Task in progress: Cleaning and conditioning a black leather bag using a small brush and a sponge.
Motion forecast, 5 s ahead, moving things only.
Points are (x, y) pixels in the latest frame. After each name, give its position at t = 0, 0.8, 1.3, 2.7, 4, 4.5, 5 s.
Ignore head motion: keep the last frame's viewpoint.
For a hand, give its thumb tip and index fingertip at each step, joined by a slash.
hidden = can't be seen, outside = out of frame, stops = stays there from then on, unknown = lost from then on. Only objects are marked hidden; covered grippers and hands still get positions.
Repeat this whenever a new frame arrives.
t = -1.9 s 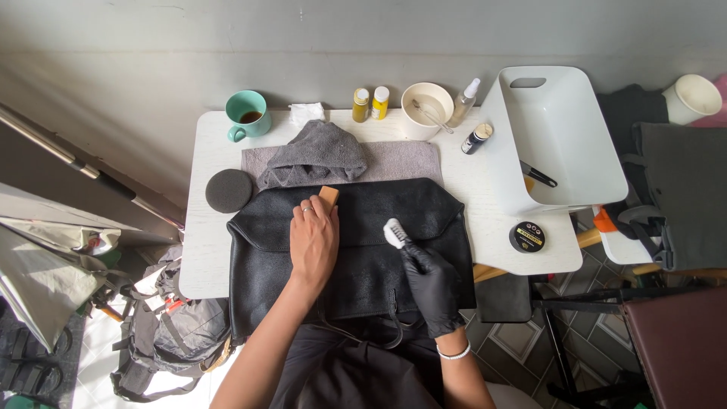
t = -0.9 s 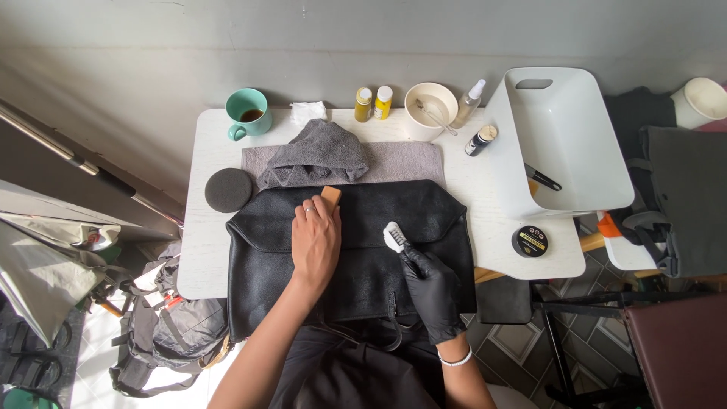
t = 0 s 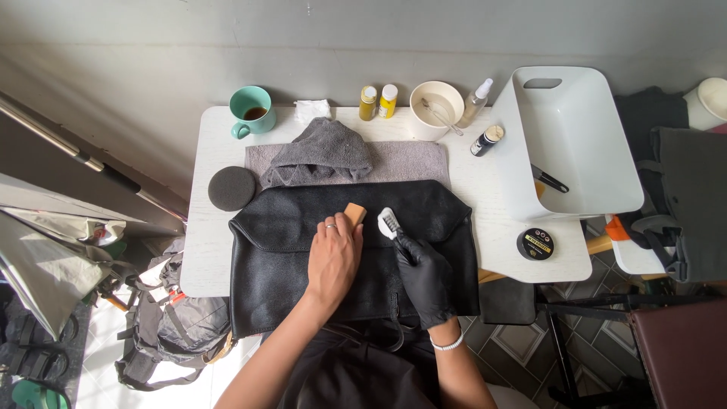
wooden block brush: (353, 215) (385, 214) (336, 210) (335, 197) (316, 219) (307, 215) (306, 215)
small white-headed brush with black handle: (391, 226) (401, 206) (420, 233) (415, 208) (383, 235) (345, 231) (374, 209)
left hand: (362, 227)/(339, 218) (390, 230)/(370, 216) (344, 222)/(322, 212) (342, 207)/(319, 199) (324, 232)/(300, 221) (315, 225)/(292, 219) (314, 226)/(293, 220)
right hand: (396, 245)/(396, 236) (405, 228)/(402, 216) (422, 253)/(426, 243) (417, 230)/(416, 221) (391, 257)/(390, 249) (355, 252)/(352, 246) (380, 229)/(380, 220)

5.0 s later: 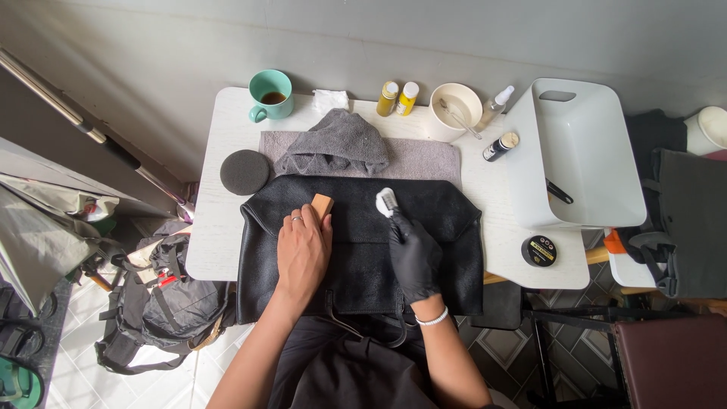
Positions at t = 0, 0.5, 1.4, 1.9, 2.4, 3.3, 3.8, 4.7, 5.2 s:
small white-headed brush with black handle: (389, 204) (372, 232) (393, 227) (424, 223) (427, 209) (432, 215) (409, 226) (431, 225) (446, 223)
right hand: (393, 225)/(394, 216) (377, 254)/(379, 247) (400, 248)/(399, 240) (425, 248)/(423, 234) (430, 231)/(430, 221) (435, 235)/(437, 225) (413, 250)/(417, 239) (432, 252)/(432, 241) (445, 251)/(446, 238)

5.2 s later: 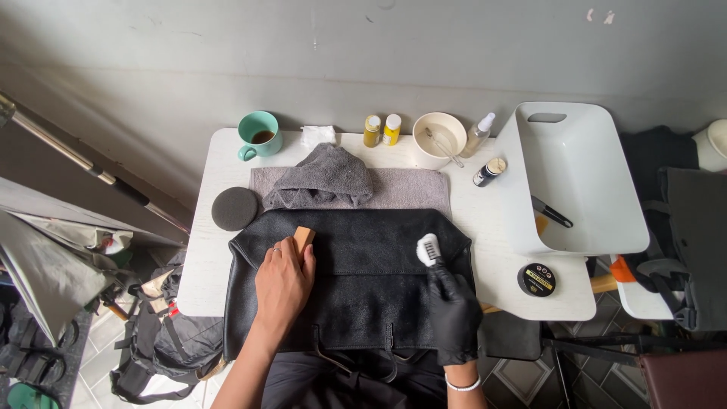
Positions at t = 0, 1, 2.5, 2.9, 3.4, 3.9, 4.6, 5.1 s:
small white-headed brush with black handle: (431, 252) (432, 246) (372, 229) (337, 249) (378, 248) (377, 254) (353, 251) (322, 245)
right hand: (430, 281)/(431, 268) (431, 277)/(434, 265) (377, 253)/(378, 238) (345, 276)/(342, 257) (383, 276)/(380, 254) (382, 278)/(386, 259) (357, 274)/(360, 248) (330, 268)/(323, 236)

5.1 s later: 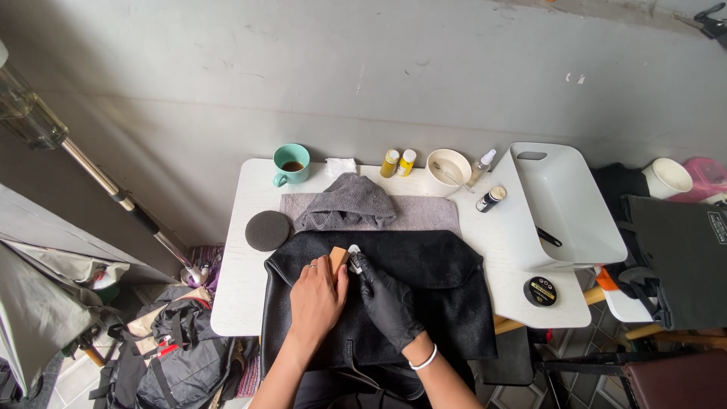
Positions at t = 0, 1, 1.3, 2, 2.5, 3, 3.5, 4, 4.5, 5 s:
wooden block brush: (337, 258) (339, 255) (362, 248) (360, 266) (355, 252) (359, 250) (356, 253) (361, 246) (355, 267) (365, 240)
small white-headed brush with black handle: (357, 261) (385, 275) (424, 274) (401, 259) (394, 280) (391, 269) (389, 273) (391, 276) (379, 265) (390, 285)
left hand: (344, 269)/(330, 271) (345, 265)/(331, 269) (370, 259)/(354, 259) (365, 278)/(348, 273) (361, 263)/(343, 255) (364, 262)/(347, 258) (362, 266)/(345, 259) (366, 257)/(350, 252) (362, 276)/(343, 270) (369, 251)/(354, 245)
right hand: (364, 282)/(358, 253) (391, 296)/(388, 269) (428, 293)/(429, 269) (405, 283)/(404, 249) (400, 307)/(399, 271) (398, 294)/(394, 259) (395, 296)/(392, 264) (396, 301)/(397, 269) (385, 284)/(382, 256) (394, 308)/(394, 276)

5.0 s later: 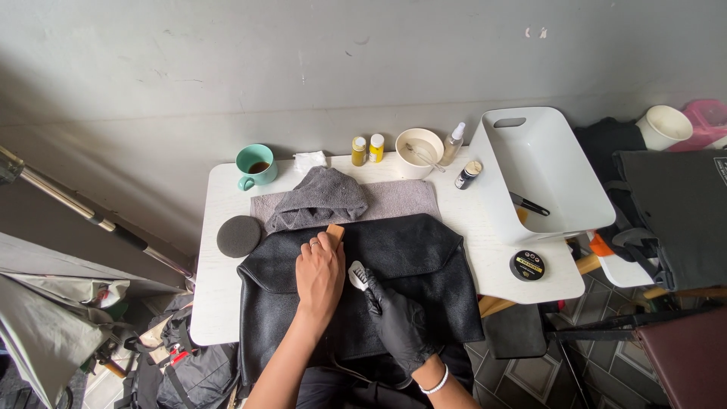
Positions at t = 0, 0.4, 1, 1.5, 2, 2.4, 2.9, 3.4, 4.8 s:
wooden block brush: (334, 234) (325, 263) (335, 234) (326, 260) (328, 245) (329, 241) (330, 262) (353, 234) (363, 258)
small white-headed brush with black handle: (361, 277) (343, 251) (364, 280) (349, 249) (365, 272) (366, 269) (357, 257) (378, 277) (386, 250)
left hand: (340, 244)/(323, 240) (333, 274)/(312, 269) (343, 243)/(324, 239) (333, 272)/(314, 268) (335, 256)/(316, 251) (336, 252)/(317, 248) (337, 273)/(317, 268) (358, 246)/(340, 238) (369, 269)/(349, 260)
right hand: (368, 300)/(364, 267) (351, 269)/(343, 241) (373, 306)/(370, 273) (357, 268)/(352, 240) (374, 297)/(369, 265) (372, 294)/(371, 261) (364, 278)/(356, 248) (385, 304)/(383, 270) (391, 269)/(386, 238)

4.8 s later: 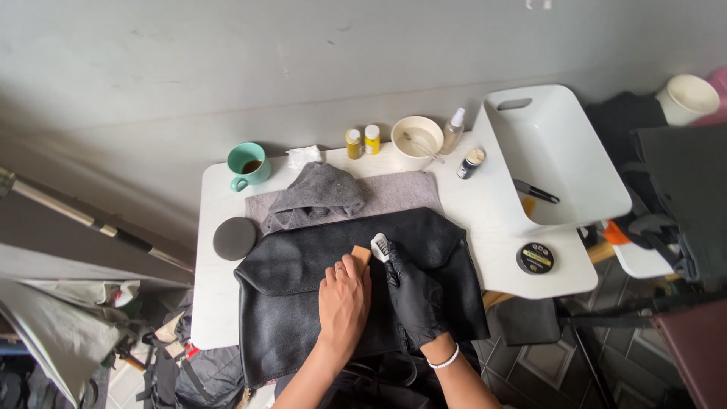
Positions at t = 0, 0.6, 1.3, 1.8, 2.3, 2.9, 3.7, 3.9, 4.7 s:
wooden block brush: (360, 257) (379, 236) (368, 260) (400, 226) (380, 259) (385, 237) (340, 269) (348, 249) (331, 270)
small white-headed brush with black handle: (383, 249) (403, 266) (391, 242) (417, 269) (406, 242) (403, 268) (374, 249) (375, 268) (349, 256)
left hand: (367, 268)/(346, 260) (384, 249)/(366, 241) (376, 272)/(355, 263) (406, 239)/(387, 227) (388, 272)/(366, 262) (394, 248)/(372, 240) (349, 279)/(330, 280) (358, 258)/(336, 257) (341, 281)/(318, 277)
right hand: (389, 268)/(382, 236) (410, 291)/(409, 261) (397, 261)/(395, 235) (423, 294)/(422, 264) (410, 263)/(406, 231) (410, 291)/(407, 263) (383, 274)/(379, 243) (381, 288)/(378, 260) (356, 273)/(351, 248)

